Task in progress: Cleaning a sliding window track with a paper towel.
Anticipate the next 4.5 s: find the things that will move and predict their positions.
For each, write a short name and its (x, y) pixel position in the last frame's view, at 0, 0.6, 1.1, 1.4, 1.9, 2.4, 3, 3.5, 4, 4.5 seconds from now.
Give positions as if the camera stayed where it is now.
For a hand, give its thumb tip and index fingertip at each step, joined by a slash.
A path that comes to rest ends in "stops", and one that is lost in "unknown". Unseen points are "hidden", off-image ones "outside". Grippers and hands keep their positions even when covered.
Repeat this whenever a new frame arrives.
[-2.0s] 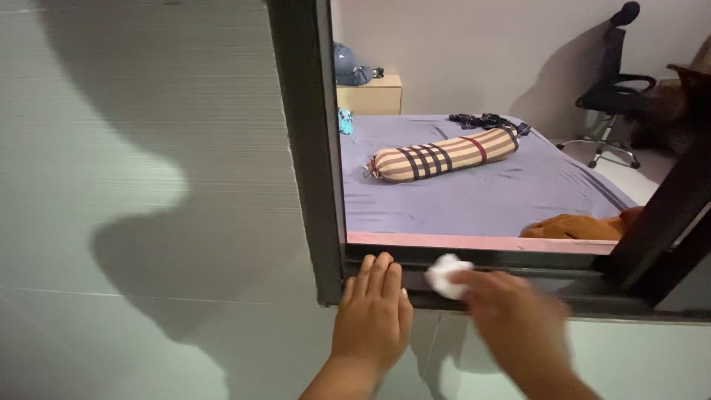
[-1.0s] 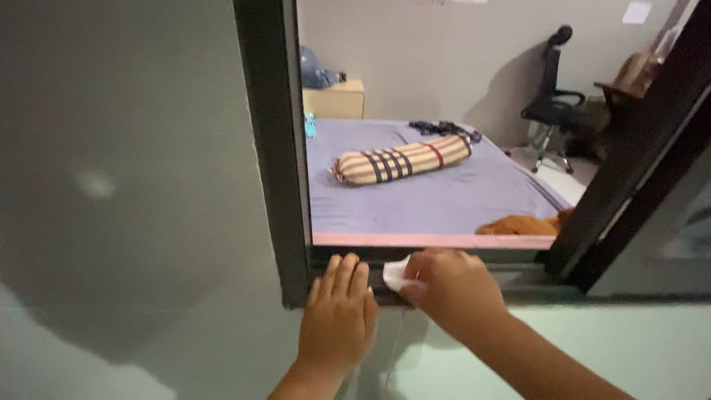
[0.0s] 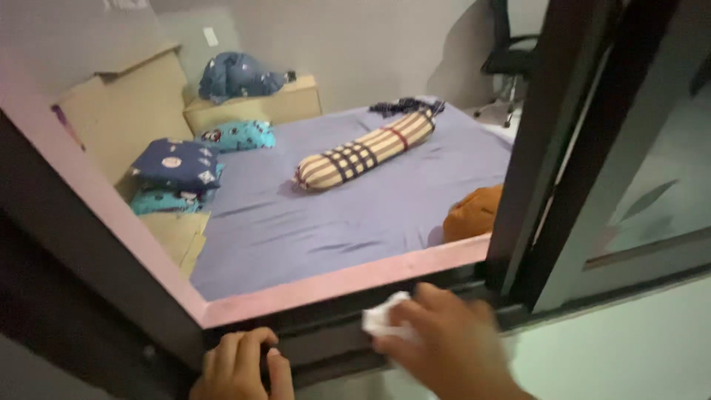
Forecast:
white paper towel: (387, 318) (377, 327) (265, 360) (275, 339) (471, 299) (471, 300) (426, 312) (289, 335) (429, 309) (461, 303)
left hand: (273, 361)/(273, 346) (276, 355)/(270, 344) (240, 357)/(249, 338) (264, 364)/(268, 339) unknown
right hand: (378, 342)/(396, 328) (397, 351)/(393, 342) (259, 374)/(252, 364) (273, 373)/(269, 366) (494, 321)/(488, 310) (495, 321)/(485, 311) (448, 342)/(444, 325) (293, 370)/(290, 371) (446, 339)/(441, 318) (485, 329)/(479, 315)

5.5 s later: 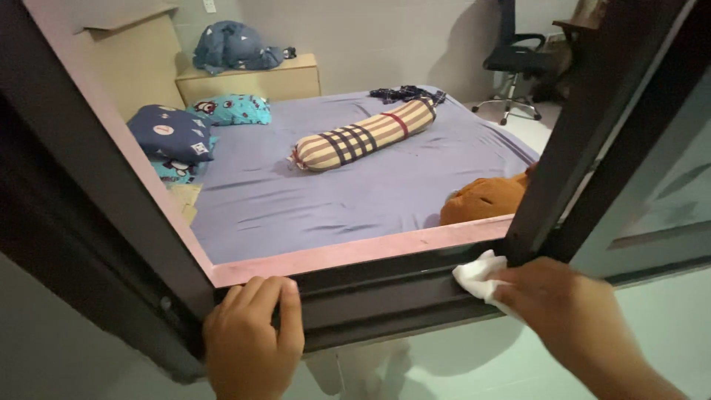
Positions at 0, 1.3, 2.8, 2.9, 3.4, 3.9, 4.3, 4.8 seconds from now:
white paper towel: (481, 277) (454, 283) (287, 300) (296, 301) (450, 285) (308, 316) (474, 278) (287, 300)
left hand: (288, 288)/(287, 295) (281, 300)/(285, 291) (272, 301)/(276, 299) (277, 304)/(278, 299) (279, 308)/(279, 301) (283, 305)/(277, 299) (285, 298)/(281, 293) (275, 308)/(275, 303)
right hand: (506, 305)/(499, 291) (478, 301)/(464, 291) (294, 340)/(288, 344) (298, 342)/(294, 345) (469, 313)/(468, 302) (317, 342)/(309, 324) (503, 296)/(492, 288) (295, 347)/(294, 343)

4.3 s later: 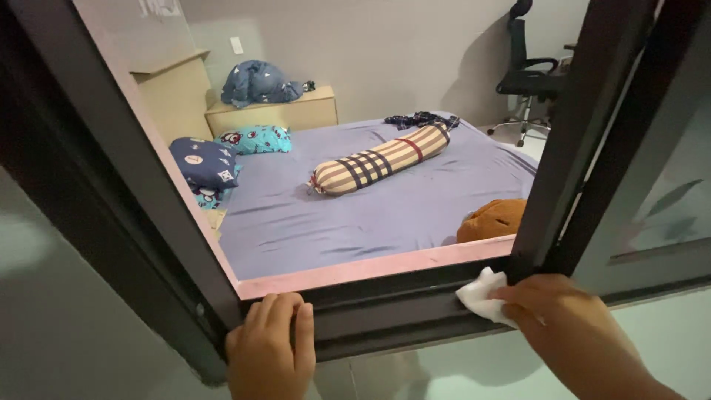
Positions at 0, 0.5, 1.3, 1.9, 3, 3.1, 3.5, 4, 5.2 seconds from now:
white paper towel: (484, 296) (307, 312) (437, 289) (269, 322) (391, 303) (449, 292) (304, 317) (473, 291) (465, 295)
left hand: (305, 310)/(301, 306) (295, 319)/(295, 315) (326, 345)/(322, 320) (197, 312)/(117, 274) (204, 307)/(116, 276) (201, 304)/(120, 277) (203, 308)/(119, 276) (198, 310)/(118, 275) (203, 319)/(123, 280)
right hand: (514, 314)/(503, 306) (313, 357)/(312, 354) (465, 300)/(449, 294) (299, 328)/(284, 324) (418, 306)/(405, 300) (480, 291)/(465, 296) (335, 315)/(316, 319) (506, 297)/(496, 295) (501, 316)/(474, 306)

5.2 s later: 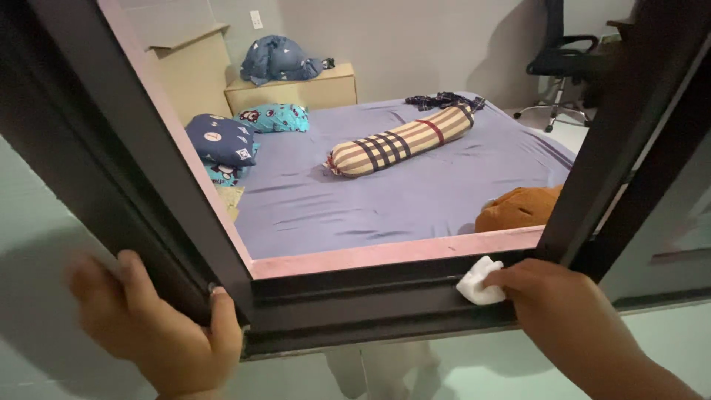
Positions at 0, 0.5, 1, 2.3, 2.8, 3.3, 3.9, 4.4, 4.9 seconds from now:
white paper towel: (481, 281) (249, 311) (476, 282) (377, 268) (266, 300) (341, 289) (479, 266) (416, 279) (271, 296)
left hand: (215, 295)/(133, 255) (252, 341)/(202, 289) (315, 338)/(323, 318) (331, 336)/(324, 323) (331, 343)/(316, 320) (328, 344)/(323, 319) (318, 357)/(320, 320) (321, 363)/(318, 321) (303, 353)/(310, 332)
right hand: (519, 305)/(490, 293) (270, 336)/(261, 327) (509, 296)/(490, 291) (406, 275)/(392, 269) (299, 307)/(268, 295) (375, 304)/(339, 282) (507, 279)/(487, 267) (441, 288)/(415, 272) (297, 304)/(273, 293)

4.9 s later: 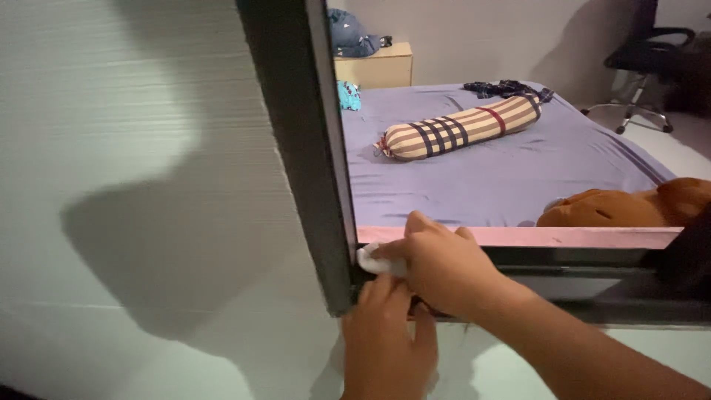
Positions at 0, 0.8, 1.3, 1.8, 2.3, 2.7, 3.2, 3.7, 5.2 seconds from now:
white paper towel: (378, 259) (383, 294) (625, 313) (550, 298) (479, 283) (610, 300) (409, 282) (488, 289) (529, 291)
left hand: (417, 316)/(423, 297) (361, 355)/(383, 338) (396, 352)/(400, 317) (399, 340)/(407, 330) (391, 355)/(387, 314) (379, 370)/(384, 314) (373, 378)/(376, 313) (382, 379)/(377, 312) (428, 325)/(437, 301)
right hand: (406, 270)/(378, 256) (380, 347)/(370, 316) (599, 360)/(612, 346) unknown

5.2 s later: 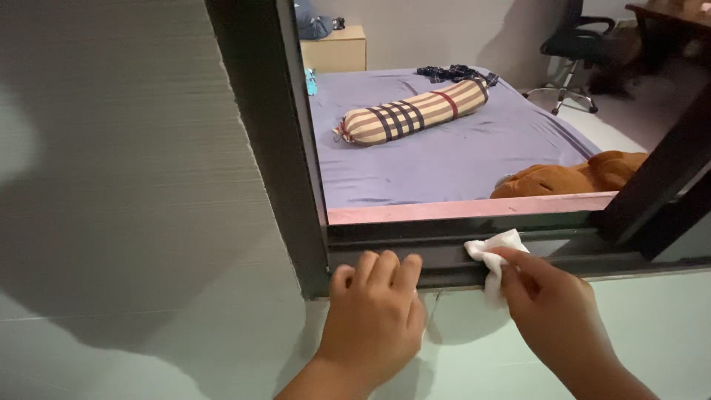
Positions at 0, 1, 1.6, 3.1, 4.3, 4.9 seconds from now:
white paper towel: (497, 256) (495, 255) (596, 250) (365, 256) (524, 257) (491, 273)
left hand: (407, 297)/(415, 272) (429, 272)/(419, 246) (416, 271)/(419, 244) (380, 317)/(388, 278) (492, 281)/(512, 240) (466, 257)/(464, 232)
right hand: (511, 279)/(492, 261) (506, 278)/(490, 262) (593, 259)/(576, 255) (384, 289)/(375, 273) (551, 264)/(509, 218) (519, 276)/(521, 261)

